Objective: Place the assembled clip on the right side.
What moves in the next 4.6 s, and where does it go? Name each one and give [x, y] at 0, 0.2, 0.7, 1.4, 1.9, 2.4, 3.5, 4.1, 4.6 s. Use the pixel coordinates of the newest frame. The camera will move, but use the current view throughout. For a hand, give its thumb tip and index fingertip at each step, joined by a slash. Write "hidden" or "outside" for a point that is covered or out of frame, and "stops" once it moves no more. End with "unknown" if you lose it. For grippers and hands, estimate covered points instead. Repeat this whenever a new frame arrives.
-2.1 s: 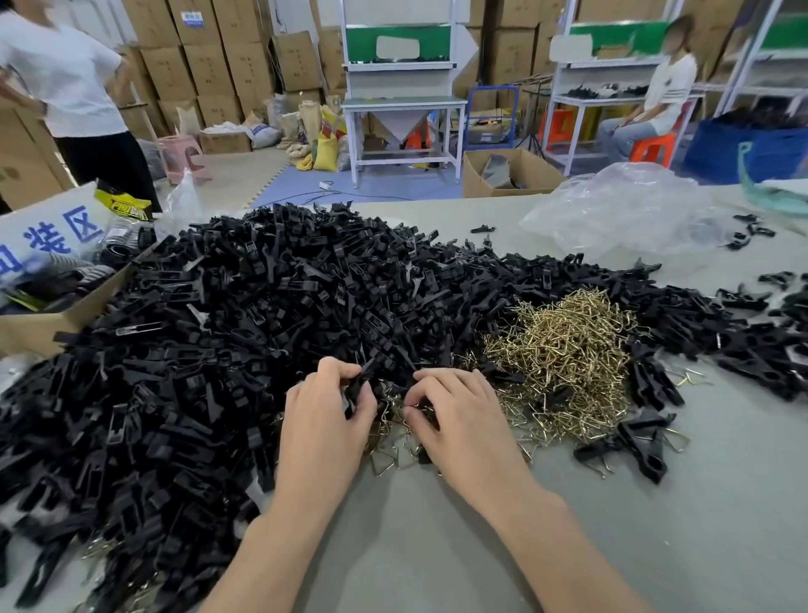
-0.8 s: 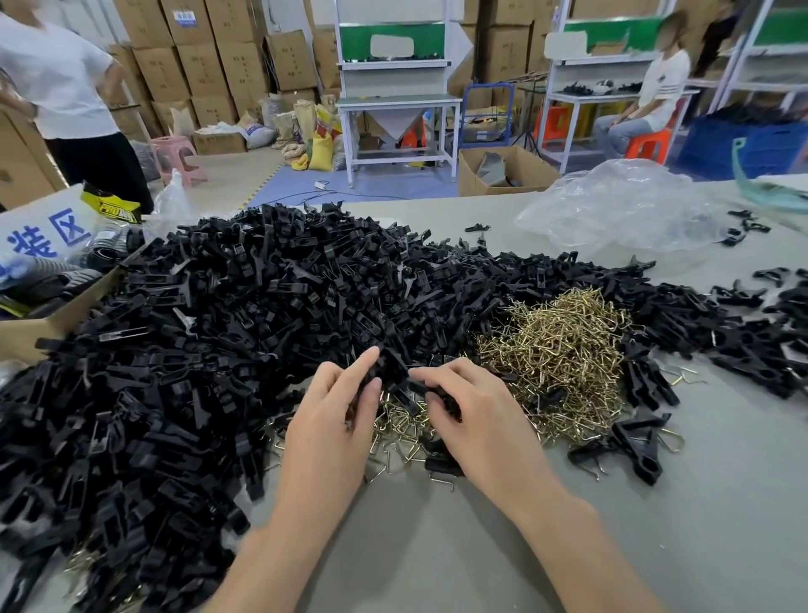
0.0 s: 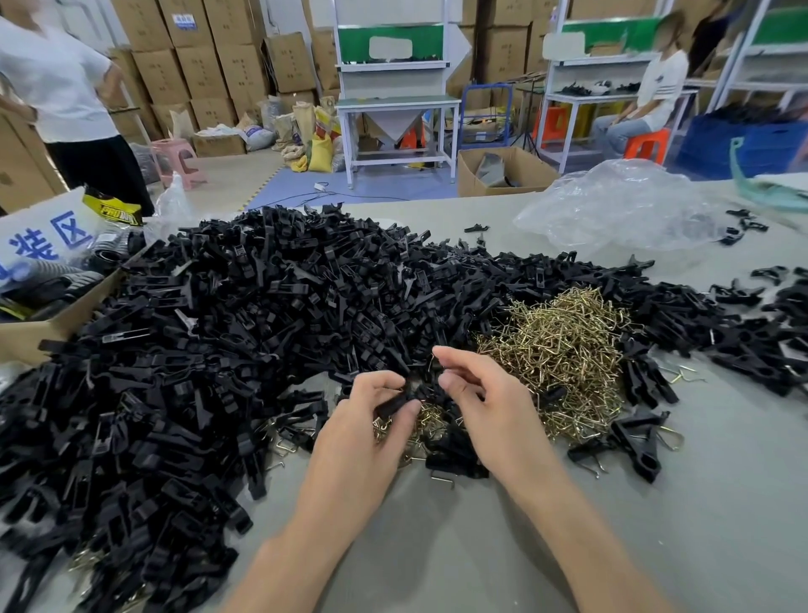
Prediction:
black plastic clip: [436, 393] [439, 396] [428, 374] [429, 376] [429, 372] [423, 374] [427, 370] [456, 349] [455, 355]
black plastic clip half: [393, 403] [396, 401] [391, 398] [394, 375] [380, 383] [393, 375] [414, 373] hidden hidden
left hand: [420, 408]/[411, 382] [417, 402]/[408, 391] [411, 403]/[403, 393] [376, 376]/[392, 368] [394, 383]/[400, 372] [390, 382]/[398, 353] [415, 403]/[418, 370] [412, 436]/[402, 413] [389, 401]/[392, 403]
right hand: [440, 376]/[428, 346] [430, 374]/[436, 353] [429, 381]/[427, 351] [427, 385]/[421, 350] [425, 381]/[421, 335] [423, 387]/[416, 343] [425, 377]/[423, 349] [446, 363]/[444, 344] [445, 365]/[448, 340]

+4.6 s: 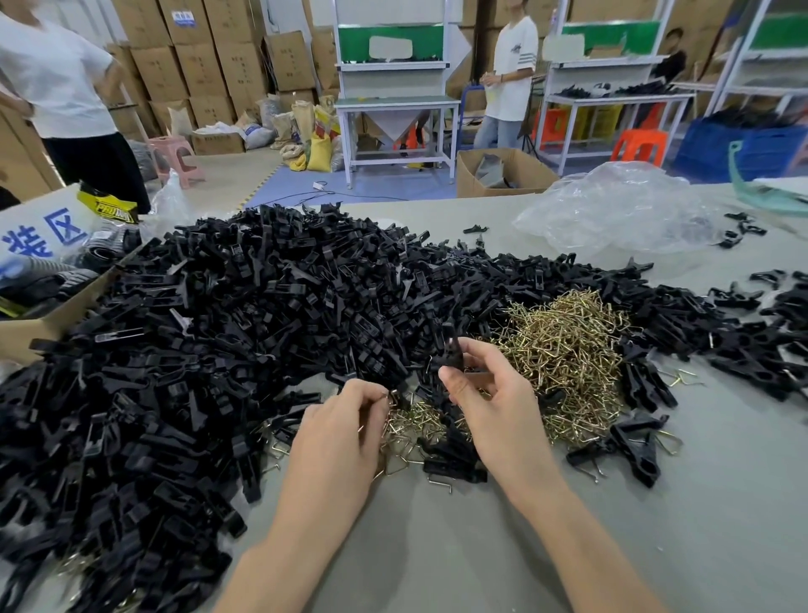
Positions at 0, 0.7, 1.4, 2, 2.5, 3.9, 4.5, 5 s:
black plastic clip: [453, 358] [411, 394] [409, 396] [408, 402] [408, 405] [408, 394] [406, 398] [402, 404]
brass wire spring: [386, 402] [390, 384] [393, 394] hidden hidden [399, 397] [400, 406] [394, 411]
left hand: [387, 404]/[389, 406] [377, 388]/[386, 378] [379, 387]/[381, 372] [382, 393]/[387, 376] [385, 394]/[397, 380] [387, 396]/[387, 357] [393, 400]/[390, 364] [381, 389]/[415, 373]
right hand: [443, 368]/[447, 343] [430, 392]/[409, 361] [427, 397]/[406, 366] [428, 402]/[406, 370] [426, 404]/[402, 378] [413, 404]/[397, 372] [416, 404]/[397, 374] [424, 406]/[396, 381]

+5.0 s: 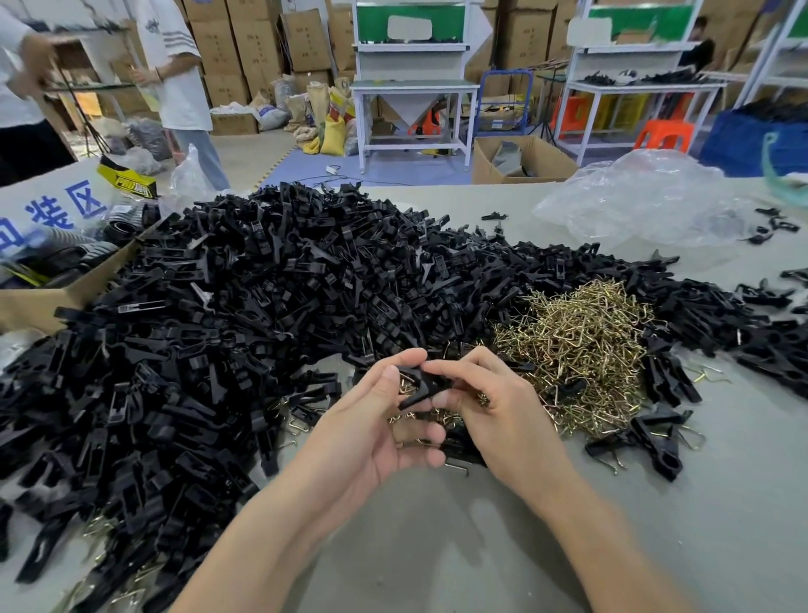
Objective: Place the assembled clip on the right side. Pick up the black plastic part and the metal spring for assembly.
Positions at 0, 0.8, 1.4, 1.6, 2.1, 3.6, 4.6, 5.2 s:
black plastic clip: [424, 386] [419, 390] [418, 386] [419, 386] [484, 405] hidden hidden hidden
left hand: [405, 368]/[438, 354] [406, 386]/[431, 373] [410, 384]/[427, 370] [404, 380]/[425, 366] [496, 441]/[478, 398] [395, 372]/[368, 332] [410, 370]/[408, 353] [345, 329]/[379, 341]
right hand: [444, 389]/[418, 363] [442, 396]/[418, 375] [430, 398]/[416, 366] [423, 404]/[414, 368] [482, 419]/[481, 392] [432, 381]/[420, 372] [416, 371]/[409, 336] [425, 365]/[430, 345]

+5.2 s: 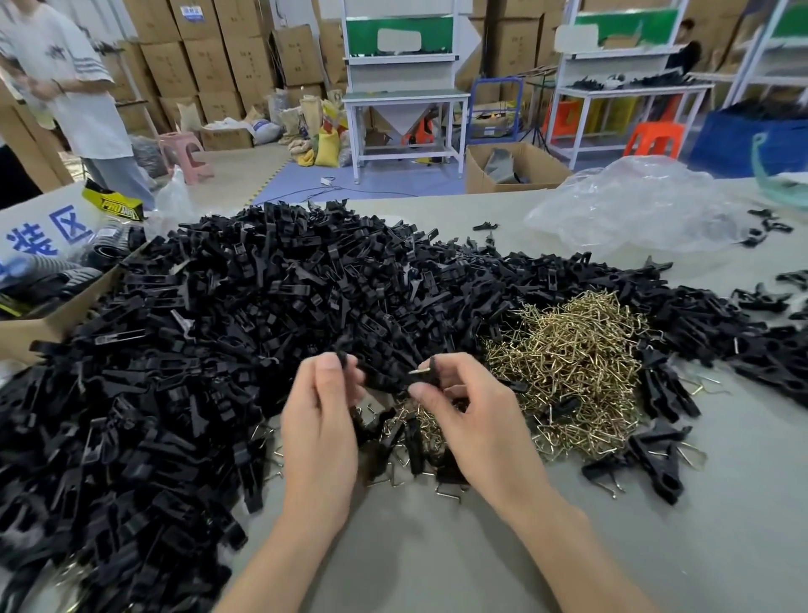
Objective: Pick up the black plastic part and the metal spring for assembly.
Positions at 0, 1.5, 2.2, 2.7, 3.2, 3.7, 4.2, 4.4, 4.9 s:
black plastic clip: hidden hidden hidden [413, 376] [407, 377] [415, 377] [423, 385] [428, 386] [421, 390]
black plastic clip half: hidden hidden [376, 400] [393, 380] [391, 388] [404, 380] [398, 381] [406, 384] [411, 386]
left hand: [326, 356]/[362, 367] [392, 399]/[385, 402] [388, 392]/[382, 386] [391, 393]/[394, 380] [406, 399]/[414, 372] [406, 388]/[414, 386] [394, 390]/[409, 373] [401, 393]/[412, 378] [401, 393]/[423, 383]
right hand: [412, 390]/[416, 369] [474, 373]/[463, 337] [390, 424]/[396, 394] [407, 387]/[402, 372] [414, 381]/[403, 359] [414, 388]/[417, 367] [431, 379]/[419, 344] [434, 375]/[424, 343] [427, 378]/[417, 344]

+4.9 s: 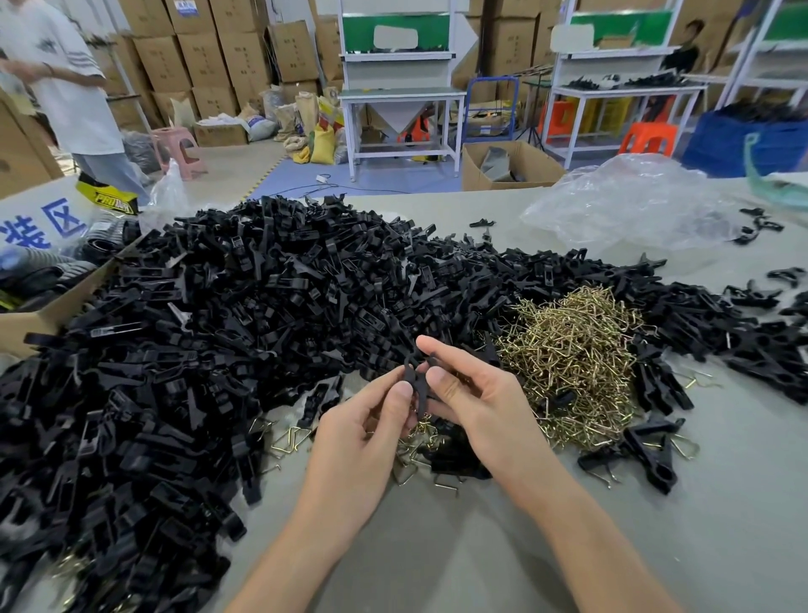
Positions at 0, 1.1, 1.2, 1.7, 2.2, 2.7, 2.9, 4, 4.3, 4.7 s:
black plastic clip: [420, 382] [464, 350] [465, 350] [439, 364] [423, 372] [420, 372] [419, 373] [411, 381] [410, 386] [412, 389]
brass wire spring: hidden hidden hidden [391, 390] [411, 385] [410, 384] [411, 383] [405, 401] hidden hidden
left hand: [402, 385]/[422, 375] [413, 424]/[412, 418] [402, 412]/[406, 417] [372, 377]/[387, 372] [404, 385]/[420, 389] [405, 387]/[413, 384] [408, 389]/[422, 380] [393, 384]/[425, 357] [398, 391]/[420, 369] [400, 393]/[415, 377]
right hand: [426, 370]/[417, 337] [479, 339]/[470, 325] [481, 339]/[471, 326] [459, 353]/[443, 338] [442, 363]/[422, 343] [435, 360]/[417, 347] [435, 360]/[415, 344] [426, 374]/[397, 359] [428, 375]/[404, 360] [430, 376]/[406, 358]

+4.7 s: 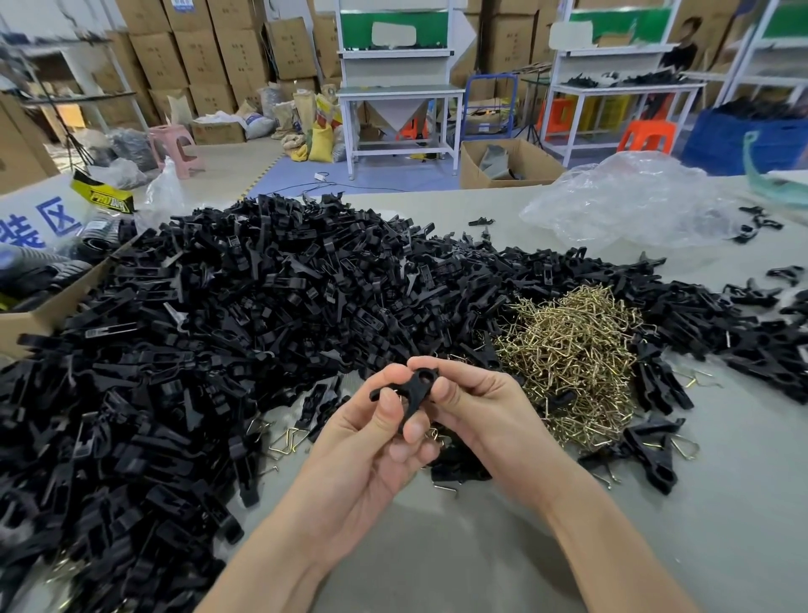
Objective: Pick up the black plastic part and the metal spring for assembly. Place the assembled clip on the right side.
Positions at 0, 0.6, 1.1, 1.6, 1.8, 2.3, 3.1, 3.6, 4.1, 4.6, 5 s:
black plastic clip: [412, 391] [414, 379] [681, 379] outside hidden hidden hidden hidden hidden hidden hidden
black plastic clip half: hidden hidden hidden hidden hidden hidden [425, 389] [421, 365] [451, 360] [424, 377] [424, 375]
black plastic clip half: hidden hidden hidden hidden hidden hidden [393, 388] [399, 375] [377, 379] [390, 369] [406, 373]
left hand: [399, 395]/[415, 378] [395, 376]/[418, 355] [674, 402]/[667, 419] outside [583, 464]/[548, 415] [381, 407]/[364, 368] [391, 393]/[394, 377] [406, 382]/[405, 364] [367, 367]/[386, 362] [388, 384]/[384, 342] [400, 387]/[402, 363]
right hand: [430, 377]/[406, 359] [426, 379]/[409, 352] [709, 372]/[693, 332] outside [745, 438]/[747, 404] [427, 399]/[420, 367] [418, 401]/[419, 371] [427, 364]/[418, 359] [456, 355]/[440, 343] [427, 371]/[422, 333] [425, 377]/[421, 340]

